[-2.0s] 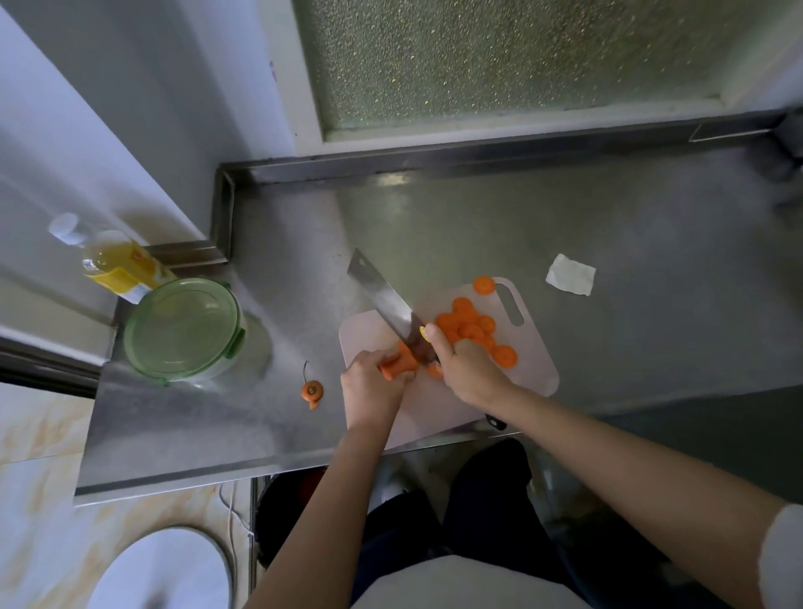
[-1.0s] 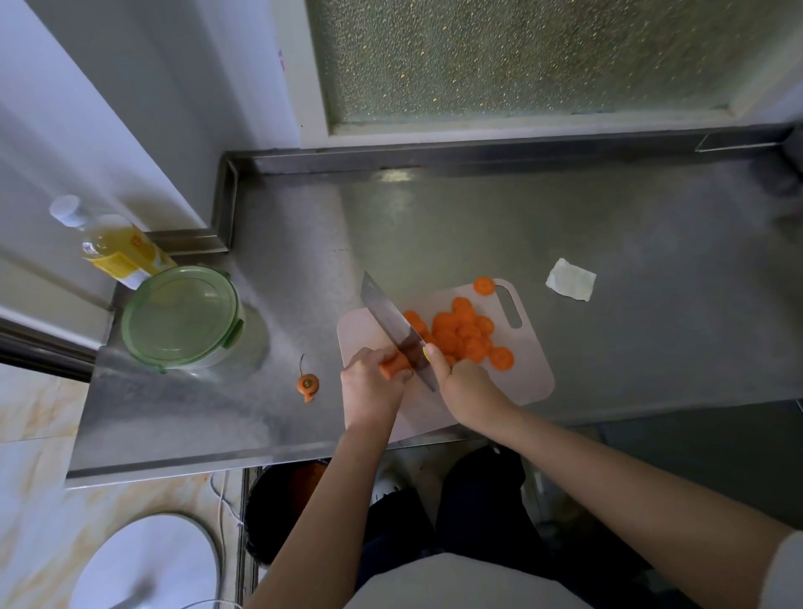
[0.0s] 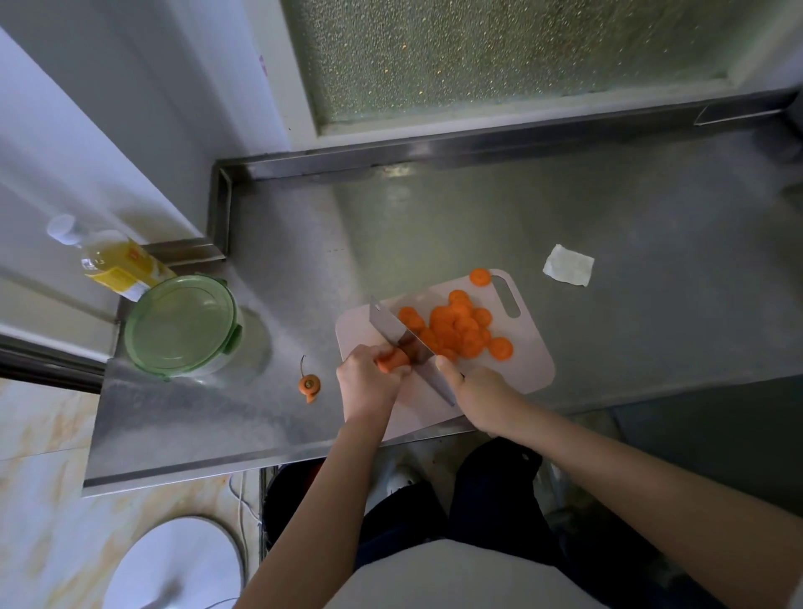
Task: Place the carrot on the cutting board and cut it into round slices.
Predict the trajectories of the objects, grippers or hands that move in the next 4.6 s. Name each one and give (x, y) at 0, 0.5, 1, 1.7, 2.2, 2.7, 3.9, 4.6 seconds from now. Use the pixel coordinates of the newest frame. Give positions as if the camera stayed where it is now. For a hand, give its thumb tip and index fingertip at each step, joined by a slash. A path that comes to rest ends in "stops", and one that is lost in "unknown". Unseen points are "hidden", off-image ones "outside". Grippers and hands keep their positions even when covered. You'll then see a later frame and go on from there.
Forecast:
cleaver with black handle: (417, 355) (384, 322) (391, 320) (399, 323) (399, 337) (384, 327) (391, 337) (400, 334)
left hand: (401, 360)/(389, 346) (405, 362)/(395, 348) (407, 371)/(392, 343) (401, 371)/(388, 360) (402, 370)/(389, 359) (401, 366)/(390, 358) (400, 365)/(390, 356) (400, 369)/(387, 363)
right hand: (437, 359)/(439, 378) (410, 334)/(412, 336) (416, 322)/(434, 371) (430, 326)/(445, 372) (427, 353)/(426, 377) (420, 349)/(426, 307) (424, 351)/(424, 362) (424, 342)/(444, 390)

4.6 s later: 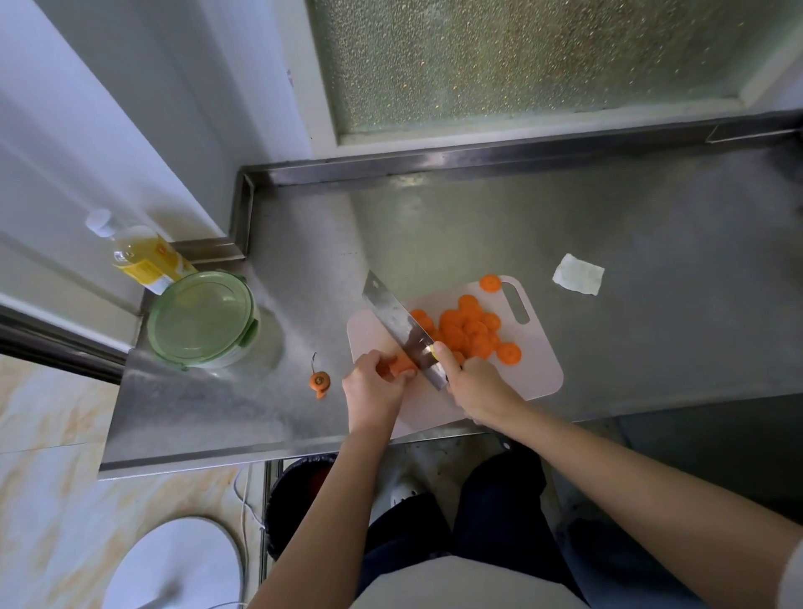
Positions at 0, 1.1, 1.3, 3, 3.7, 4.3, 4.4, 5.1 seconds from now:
cleaver with black handle: (410, 333) (389, 324) (392, 323) (392, 327) (412, 351) (394, 336) (393, 334) (403, 327)
right hand: (433, 341)/(452, 389) (417, 343)/(425, 357) (420, 337)/(427, 379) (428, 341)/(435, 329) (437, 359)/(438, 392) (419, 357)/(434, 399) (423, 356)/(432, 397) (431, 339)/(456, 388)

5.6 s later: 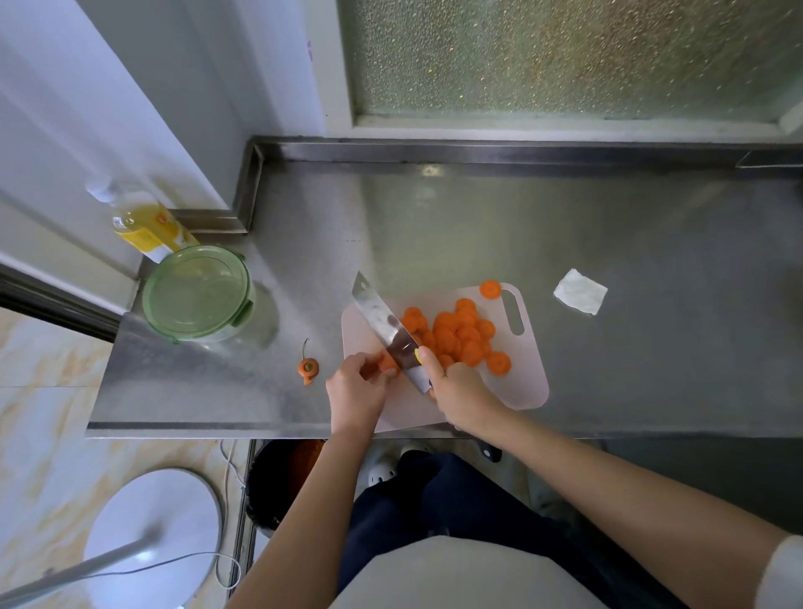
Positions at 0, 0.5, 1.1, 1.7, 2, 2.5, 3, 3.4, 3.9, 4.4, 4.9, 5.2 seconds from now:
cleaver with black handle: (397, 337) (384, 334) (376, 332) (401, 359) (385, 346) (397, 330) (412, 328) (404, 336) (399, 341) (394, 340) (383, 327) (398, 344)
right hand: (419, 358)/(401, 363) (435, 363)/(440, 317) (415, 361)/(404, 313) (446, 391)/(458, 344) (398, 363)/(411, 381) (421, 347)/(425, 389) (434, 341)/(443, 392) (429, 345)/(444, 398) (423, 353)/(442, 403) (416, 361)/(431, 410) (420, 364)/(408, 316) (432, 387)/(420, 345)

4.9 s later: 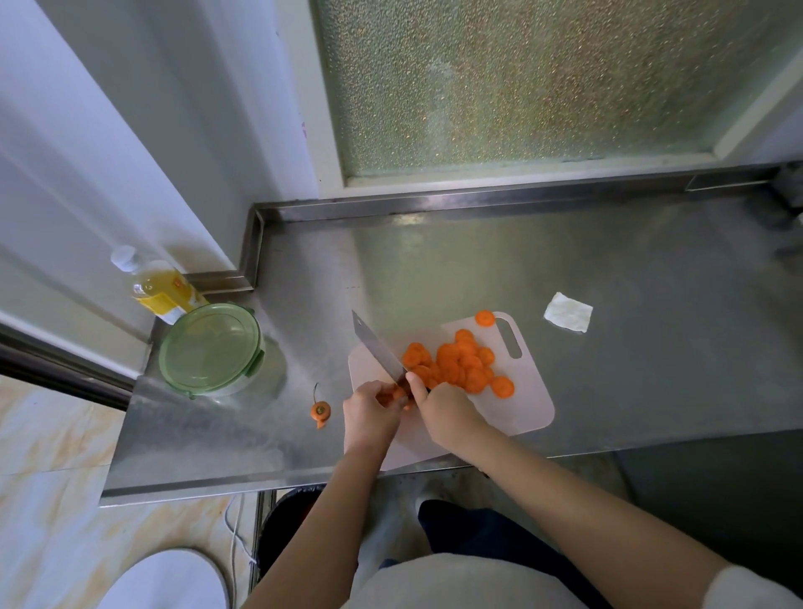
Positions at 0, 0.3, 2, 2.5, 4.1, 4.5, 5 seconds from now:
cleaver with black handle: (390, 362) (405, 377) (405, 357) (408, 366) (401, 359) (418, 380) (402, 365)
right hand: (428, 394)/(412, 349) (443, 414)/(426, 376) (431, 377)/(443, 405) (431, 377)/(449, 426) (424, 360)/(433, 401) (447, 399)/(448, 398) (426, 377)/(424, 414)

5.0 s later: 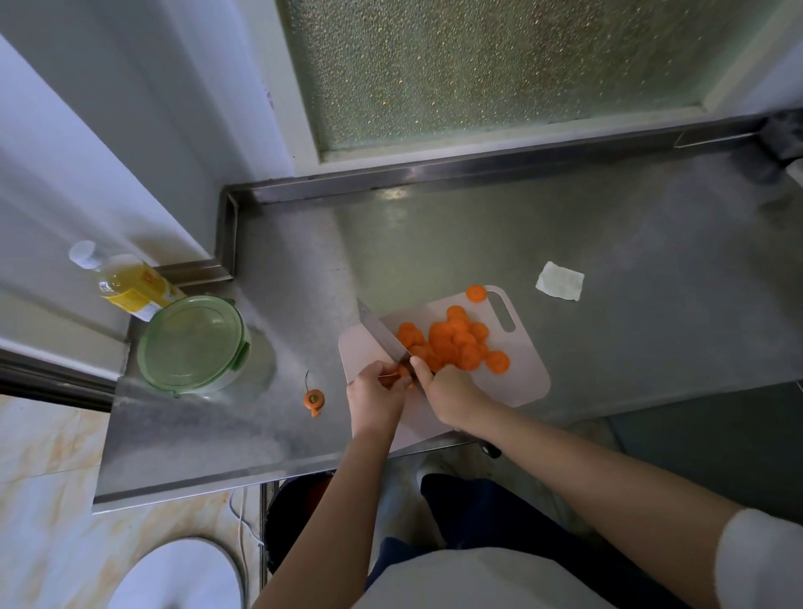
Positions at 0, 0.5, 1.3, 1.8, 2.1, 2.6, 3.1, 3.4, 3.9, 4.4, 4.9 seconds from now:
right hand: (420, 358)/(420, 395) (410, 355)/(413, 364) (433, 355)/(455, 406) (434, 358)/(454, 408) (428, 359)/(425, 385) (430, 367)/(423, 377) (422, 351)/(425, 384) (423, 353)/(426, 387) (428, 357)/(443, 407) (425, 369)/(428, 409) (421, 363)/(421, 388)

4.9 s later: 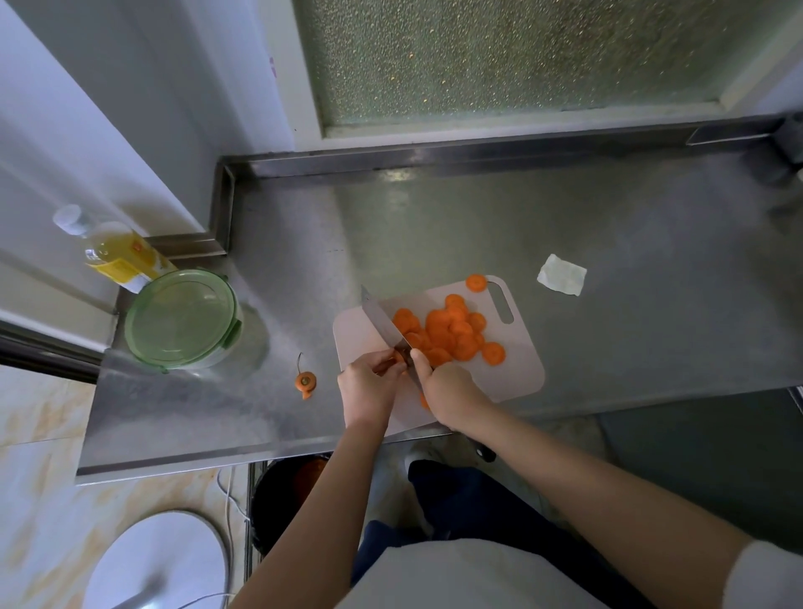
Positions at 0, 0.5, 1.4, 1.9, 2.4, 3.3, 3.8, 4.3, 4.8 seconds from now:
cleaver with black handle: (393, 338) (380, 323) (432, 302) (451, 290) (444, 287) (368, 359) (398, 333) stops
carrot piece: (389, 362) (385, 365) (368, 376) hidden hidden (327, 370) (362, 364) (378, 358) (362, 360)
left hand: (401, 360)/(396, 350) (398, 361)/(396, 349) (377, 377)/(378, 360) (391, 326)/(405, 303) (395, 324)/(415, 316) (338, 369)/(333, 365) (374, 362)/(370, 360) (379, 359)/(378, 358) (361, 365)/(361, 362)
right hand: (417, 351)/(415, 376) (404, 340)/(409, 385) (458, 323)/(468, 373) (477, 313)/(486, 367) (470, 309)/(477, 358) (390, 367)/(407, 411) (418, 344)/(431, 391) (416, 353)/(427, 402) (424, 354)/(438, 403)

